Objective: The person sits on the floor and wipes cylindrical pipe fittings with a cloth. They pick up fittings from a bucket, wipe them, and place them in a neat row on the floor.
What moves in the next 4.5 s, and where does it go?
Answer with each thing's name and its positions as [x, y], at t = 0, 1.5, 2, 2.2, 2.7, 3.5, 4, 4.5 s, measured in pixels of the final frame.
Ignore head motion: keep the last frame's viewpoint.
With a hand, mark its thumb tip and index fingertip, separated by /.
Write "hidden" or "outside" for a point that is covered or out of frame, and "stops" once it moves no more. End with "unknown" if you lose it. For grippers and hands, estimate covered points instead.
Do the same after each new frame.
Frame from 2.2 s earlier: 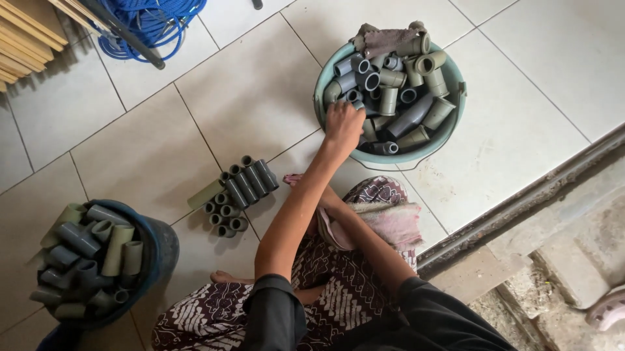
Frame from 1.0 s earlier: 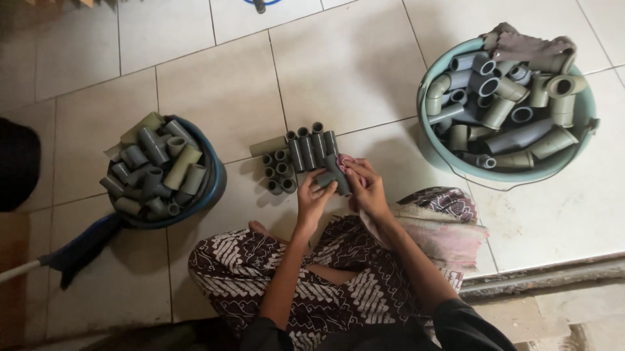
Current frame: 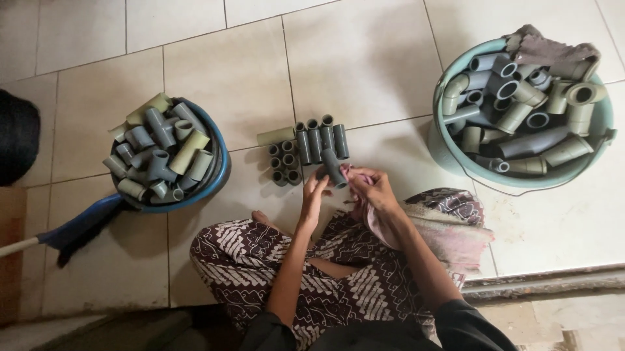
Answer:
grey T-shaped pipe fitting: [332, 169] [322, 178] [321, 181] [323, 181] [330, 177] [328, 182] stops
pink wiping cloth: [376, 216] [370, 216] [370, 224] [372, 225] [370, 223] [375, 225] [374, 229] [379, 229]
left hand: [329, 174]/[327, 166] [313, 175]/[321, 176] [326, 173]/[315, 167] [332, 174]/[319, 164] [340, 191]/[324, 163] [337, 192]/[325, 190] [324, 176]/[320, 173] [333, 185]/[331, 169]
right hand: [346, 179]/[344, 173] [335, 185]/[333, 185] [337, 194]/[325, 189] [340, 198]/[332, 200] [347, 198]/[331, 190] [343, 199]/[339, 204] [337, 198]/[343, 213] [346, 204]/[339, 207]

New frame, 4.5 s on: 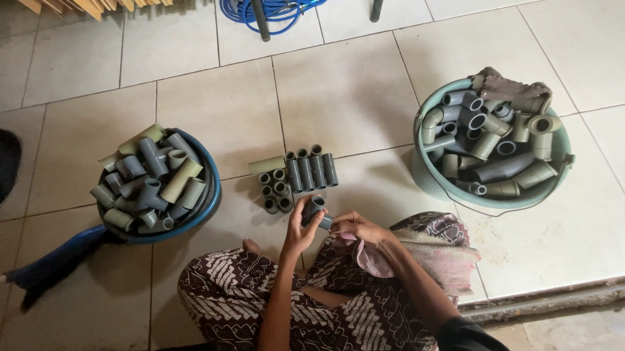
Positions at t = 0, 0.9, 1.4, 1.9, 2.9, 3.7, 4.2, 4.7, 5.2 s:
grey T-shaped pipe fitting: [315, 212] [322, 208] [324, 209] [318, 216] [318, 205] [321, 199] [319, 200] stops
pink wiping cloth: [367, 253] [368, 233] [366, 241] [369, 254] [359, 253] stops
left hand: [321, 212]/[318, 196] [332, 210]/[327, 191] [334, 213]/[328, 191] [323, 223]/[323, 210] [316, 198]/[317, 204] [323, 201]/[314, 193] [325, 205]/[309, 187] [317, 202]/[302, 189] [316, 200]/[298, 187]
right hand: [334, 230]/[328, 233] [357, 193]/[354, 191] [338, 206]/[334, 207] [332, 217]/[321, 222] [315, 225]/[329, 231] [323, 220]/[336, 232] [333, 222]/[326, 217] [324, 208]/[318, 208] [326, 211]/[320, 211]

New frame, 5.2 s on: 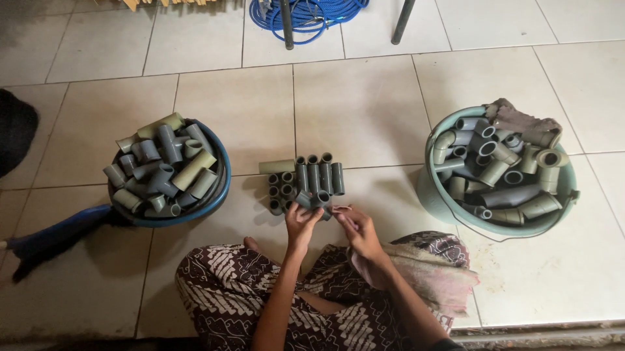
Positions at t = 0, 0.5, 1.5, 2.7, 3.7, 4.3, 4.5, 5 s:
grey T-shaped pipe fitting: [322, 204] [310, 201] [323, 198] [330, 205] [325, 202] [331, 201] stops
pink wiping cloth: [362, 263] [364, 264] [349, 255] [357, 257] [358, 260] stops
left hand: [323, 206]/[307, 191] [311, 195]/[307, 193] [317, 200]/[320, 192] [326, 205]/[326, 196] [322, 204]/[320, 195] [332, 210]/[324, 194] [334, 213]/[330, 197] [326, 211]/[323, 197]
right hand: [334, 215]/[327, 216] [330, 219]/[324, 220] [326, 222]/[329, 222] [332, 212]/[333, 199] [322, 219]/[323, 210] [330, 214]/[329, 213] [332, 213]/[330, 211] [328, 216]/[326, 218]

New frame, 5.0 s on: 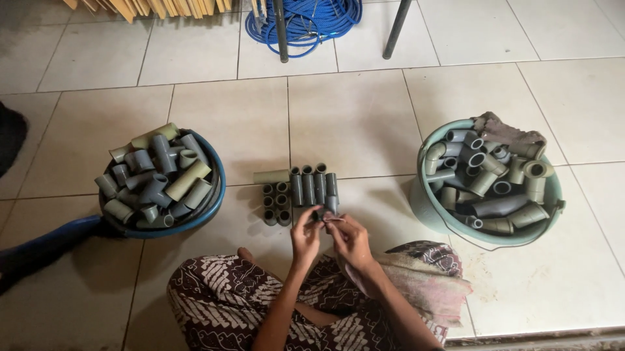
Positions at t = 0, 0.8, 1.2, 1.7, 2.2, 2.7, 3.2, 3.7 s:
grey T-shaped pipe fitting: [329, 211] [324, 214] [329, 222] [330, 219] [317, 216] [312, 216] [305, 212] [354, 179]
pink wiping cloth: [353, 273] [352, 264] [354, 269] [355, 265] [348, 268] [347, 270] [347, 264] [372, 247]
left hand: [322, 221]/[319, 207] [316, 212]/[311, 204] [326, 222]/[322, 209] [330, 224]/[320, 205] [313, 213]/[311, 202] [311, 213]/[303, 199] [304, 210]/[290, 195] [364, 182]/[357, 165]
right hand: [325, 226]/[323, 228] [329, 216]/[324, 211] [331, 212]/[325, 217] [338, 214]/[334, 223] [316, 219]/[309, 217] [318, 228]/[314, 225] [337, 215]/[335, 208] [382, 197]/[383, 191]

